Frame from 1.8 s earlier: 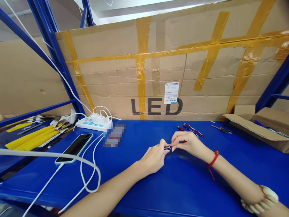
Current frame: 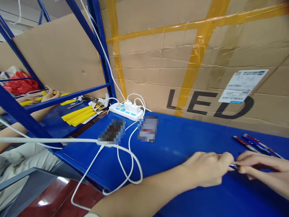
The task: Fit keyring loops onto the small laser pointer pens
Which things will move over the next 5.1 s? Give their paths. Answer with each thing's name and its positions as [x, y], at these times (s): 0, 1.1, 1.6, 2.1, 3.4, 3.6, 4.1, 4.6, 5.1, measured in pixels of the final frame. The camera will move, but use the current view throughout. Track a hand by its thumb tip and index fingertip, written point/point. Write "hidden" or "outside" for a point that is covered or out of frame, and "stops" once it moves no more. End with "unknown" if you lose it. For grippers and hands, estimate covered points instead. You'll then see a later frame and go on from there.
purple laser pointer pen: [232, 166] [229, 166] [229, 164] [231, 162] [228, 160] [230, 161] [223, 153] [229, 154] [224, 155]
purple laser pointer pen: hidden hidden hidden hidden [288, 161] [278, 160] [258, 159] [253, 165] [262, 176]
left hand: [225, 169]/[226, 163] [229, 169]/[231, 169] [232, 167]/[227, 168] [235, 164]/[232, 164] [229, 165]/[226, 159] [230, 163]/[227, 158] [228, 157]/[228, 153] [235, 156]/[233, 161] [244, 161]/[228, 160]

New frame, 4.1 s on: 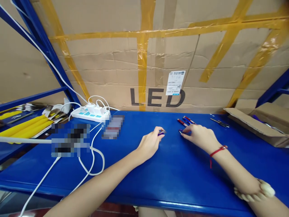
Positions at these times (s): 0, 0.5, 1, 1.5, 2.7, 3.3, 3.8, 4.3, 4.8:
purple laser pointer pen: [182, 132] [178, 137] [176, 142] [174, 139] [172, 140] [179, 132] [177, 133] [175, 131] [175, 139]
left hand: [163, 135]/[164, 132] [165, 133]/[166, 137] [169, 136]/[162, 138] [166, 133]/[161, 138] [167, 135]/[163, 140] [167, 134]/[167, 136] [167, 136]/[165, 140] [165, 132]/[164, 135] [166, 138]/[165, 135]
right hand: [183, 134]/[183, 133] [180, 137]/[179, 138] [172, 142]/[171, 141] [170, 141]/[165, 133] [168, 141]/[167, 140] [174, 130]/[170, 129] [173, 133]/[168, 128] [173, 133]/[166, 127] [169, 140]/[162, 134]

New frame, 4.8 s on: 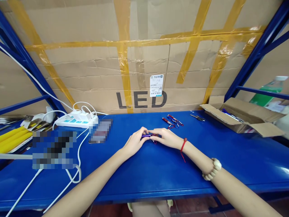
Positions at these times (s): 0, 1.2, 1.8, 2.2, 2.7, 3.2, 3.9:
purple laser pointer pen: [146, 136] [161, 126] [161, 125] hidden hidden hidden hidden
bunch of red and blue laser pens: [173, 121] [173, 121] [173, 121] [168, 121] [164, 122] [147, 134] [144, 135]
left hand: [149, 136]/[148, 134] [146, 136]/[148, 132] [146, 135]/[148, 133] [146, 135]/[148, 133] [146, 135]/[149, 134] [152, 140]/[150, 128] [145, 137]/[146, 129]
right hand: [151, 137]/[146, 133] [167, 123]/[164, 120] [164, 127]/[164, 125] [165, 124]/[168, 117] [163, 124]/[162, 120] [150, 138]/[145, 132] [151, 132]/[148, 131]

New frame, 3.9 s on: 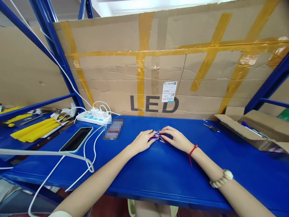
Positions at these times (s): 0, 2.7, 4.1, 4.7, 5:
purple laser pointer pen: hidden hidden [153, 140] [159, 137] [160, 136]
bunch of red and blue laser pens: [157, 136] [133, 130] stops
right hand: [162, 136]/[159, 134] [170, 132]/[166, 131] [157, 143]/[155, 139] [158, 140]/[155, 137] [159, 139]/[155, 135]

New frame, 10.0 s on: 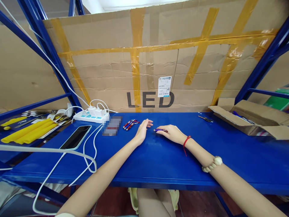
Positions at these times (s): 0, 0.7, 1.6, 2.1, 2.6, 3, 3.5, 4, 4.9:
purple laser pointer pen: [160, 130] [160, 131] [161, 131] [161, 132] [159, 131] [172, 123] [186, 120] [187, 121] [190, 124]
bunch of red and blue laser pens: [131, 124] [131, 124] [131, 124] [131, 124] [131, 124] [136, 121] [134, 122] [134, 123] [130, 124]
left hand: [147, 119]/[153, 122] [147, 119]/[153, 123] [147, 119]/[152, 122] [146, 119]/[152, 122] [147, 119]/[152, 123] [138, 123]/[138, 122] [134, 125]/[131, 122] [134, 126]/[132, 126] [156, 136]/[154, 135]
right hand: [157, 131]/[155, 131] [157, 131]/[155, 131] [156, 134]/[156, 134] [156, 133]/[155, 133] [157, 130]/[155, 133] [170, 124]/[168, 123] [192, 123]/[186, 119] [179, 122]/[177, 119] [158, 136]/[157, 136]

